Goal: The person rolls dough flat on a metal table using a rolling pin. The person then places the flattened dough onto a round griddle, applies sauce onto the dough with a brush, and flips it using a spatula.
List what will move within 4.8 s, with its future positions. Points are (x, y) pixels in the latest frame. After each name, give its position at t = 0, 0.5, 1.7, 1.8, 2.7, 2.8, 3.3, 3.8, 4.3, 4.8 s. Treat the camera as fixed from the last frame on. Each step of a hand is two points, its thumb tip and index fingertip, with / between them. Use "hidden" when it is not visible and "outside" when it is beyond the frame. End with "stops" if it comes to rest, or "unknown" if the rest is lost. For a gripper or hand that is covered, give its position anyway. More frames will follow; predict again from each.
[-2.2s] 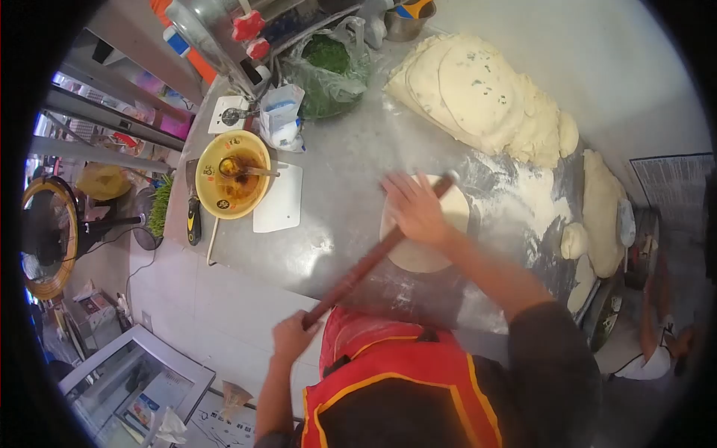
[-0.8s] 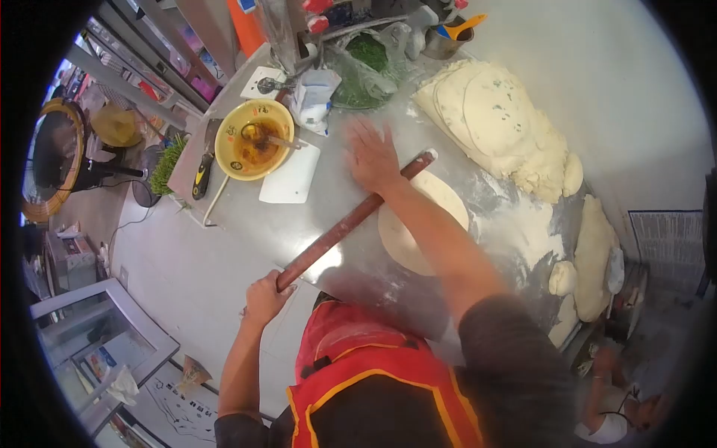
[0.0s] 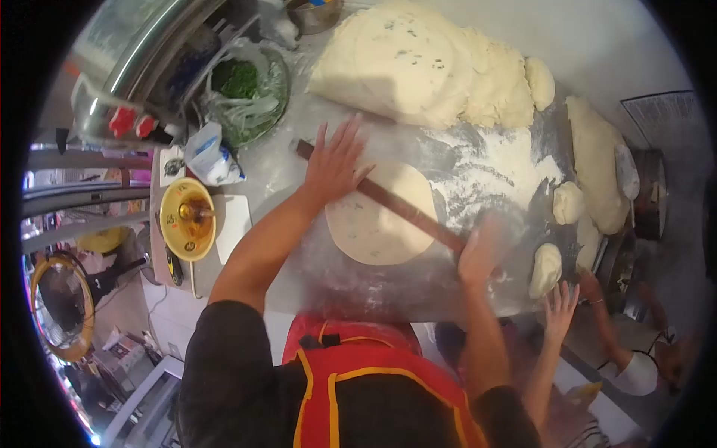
long wooden rolling pin: (394, 204) (372, 232) (449, 245) (438, 250) (260, 233) (265, 237) (358, 293) (316, 268) (292, 264) (255, 216)
flat round scallion dough: (381, 215) (381, 215) (381, 215) (381, 215) (389, 203) (390, 205) (385, 196) (385, 196) (385, 196) (378, 194)
left hand: (368, 166)/(367, 132) (327, 215)/(327, 183) (497, 213)/(505, 183) (469, 216)/(476, 186) (248, 313)/(238, 314) (251, 316)/(241, 317) (331, 335)/(321, 327) (305, 331)/(295, 333) (287, 328)/(275, 327) (244, 296)/(234, 290)
right hand: (474, 233)/(491, 215) (435, 285)/(450, 265) (445, 330)/(459, 318) (438, 333)/(451, 321) (423, 239)/(435, 221) (411, 242)/(423, 220) (403, 251)/(397, 225) (302, 206)/(285, 182) (272, 208)/(259, 186) (404, 201)/(423, 194)

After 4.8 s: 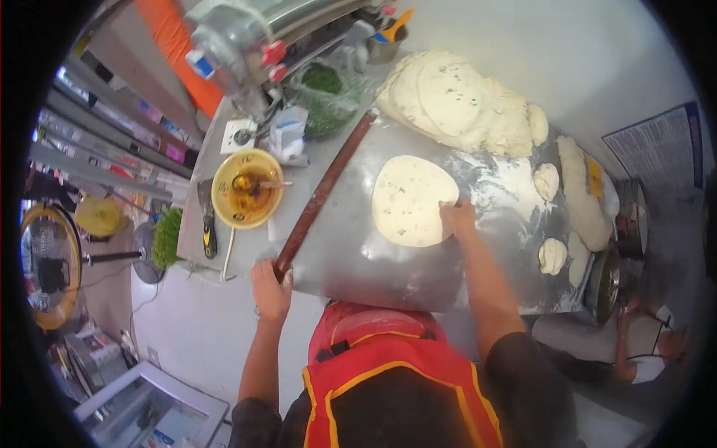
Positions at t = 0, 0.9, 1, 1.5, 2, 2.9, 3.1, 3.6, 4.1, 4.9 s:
flat round scallion dough: (414, 200) (456, 93) (452, 93) (443, 94) (452, 96) (482, 188) (486, 183) hidden hidden hidden
steel sauce bowl: (384, 44) (384, 44) (384, 44) (384, 44) (384, 44) (379, 37) (376, 35) (436, 28) (329, 238) (195, 416)
orange and blue basting brush: (390, 32) (390, 32) (390, 32) (390, 32) (390, 32) (390, 33) (389, 34) (455, 35) (363, 260) (198, 417)
left hand: (291, 272)/(280, 265) (445, 76)/(421, 69) (432, 79)/(407, 66) (436, 77)/(413, 72) (450, 78)/(446, 73) (389, 41)/(384, 44) (382, 40)/(378, 45) (435, 43)/(432, 47) (298, 289)/(308, 285) (207, 439)/(213, 435)
right hand: (440, 204)/(452, 202) (491, 109)/(493, 104) (496, 113)/(500, 106) (481, 99)/(484, 87) (482, 98)/(483, 92) (597, 183)/(592, 180) (589, 186)/(583, 183) unknown

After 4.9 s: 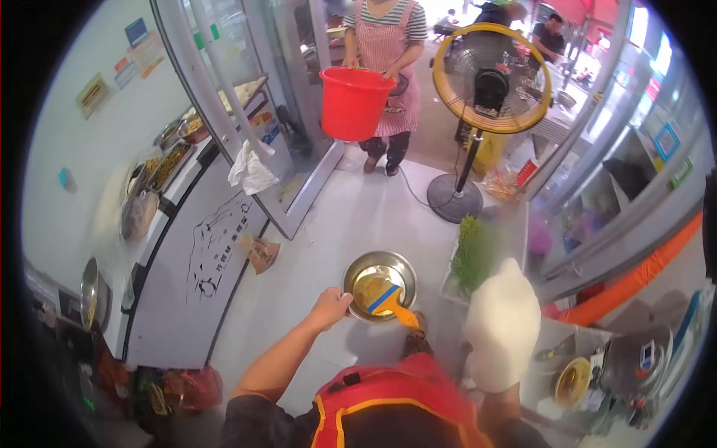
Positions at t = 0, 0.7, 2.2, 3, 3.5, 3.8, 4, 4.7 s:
steel sauce bowl: (380, 287) (422, 220) (362, 69) (379, 48) (376, 45) (372, 44) (370, 50) (365, 45)
orange and blue basting brush: (391, 304) (436, 230) (368, 75) (384, 53) (381, 47) (376, 45) (374, 51) (366, 46)
left hand: (350, 295)/(352, 304) (404, 232)/(405, 241) (352, 69)/(353, 72) (371, 50)/(372, 52) (372, 46)/(373, 49) (371, 45)/(372, 48) (371, 51)/(373, 53) (370, 44)/(372, 47)

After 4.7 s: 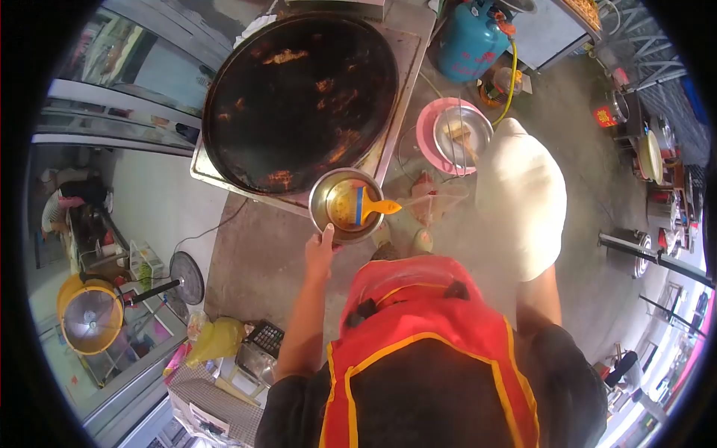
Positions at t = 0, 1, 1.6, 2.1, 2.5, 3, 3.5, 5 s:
flat round scallion dough: hidden hidden hidden (243, 74) (242, 77) (238, 77) (236, 76) (249, 136)
left hand: (329, 225)/(334, 231) (320, 221)/(327, 232) (290, 237)/(301, 238) (294, 246)/(301, 246) (238, 147)/(233, 148) (252, 106)/(247, 101) (239, 90)/(241, 87) (251, 106)/(247, 103)

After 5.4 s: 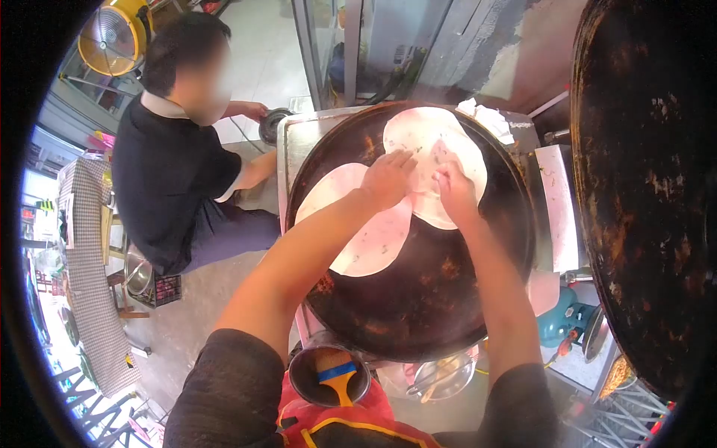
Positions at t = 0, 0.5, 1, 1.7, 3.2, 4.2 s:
flat round scallion dough: (437, 162) (438, 162) (441, 161) (439, 300) (426, 280) (441, 301)
flat round scallion dough: hidden hidden hidden (439, 175) (288, 197) (484, 243)
left hand: (408, 175)/(412, 168) (405, 168)/(413, 161) (413, 153)/(418, 148) (413, 300)/(418, 290) (328, 166)/(324, 154) (383, 229)/(375, 195)
right hand: (433, 182)/(436, 178) (435, 173)/(438, 168) (453, 172)/(445, 161) (478, 236)/(480, 225) (416, 161)/(425, 137) (450, 290)/(459, 263)

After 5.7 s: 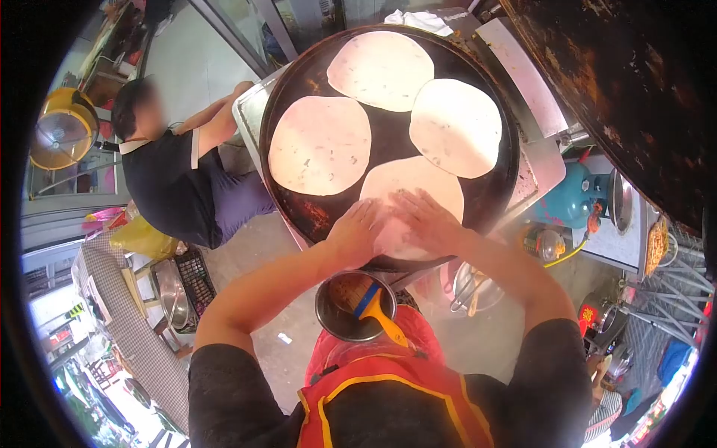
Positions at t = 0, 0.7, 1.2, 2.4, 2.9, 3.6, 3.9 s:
flat round scallion dough: (412, 207) (411, 214) (411, 214) (411, 214) (412, 212) (396, 217) (396, 217)
left hand: (383, 244)/(387, 212) (436, 173)/(431, 148) (381, 99)/(372, 73) (431, 148)/(438, 125) (379, 222)/(395, 196) (327, 192)/(306, 159) (315, 196)/(302, 172)
right hand: (407, 235)/(392, 205) (442, 140)/(453, 112) (406, 94)/(414, 67) (455, 115)/(467, 91) (413, 207)/(407, 175) (328, 169)/(326, 134) (343, 168)/(333, 137)

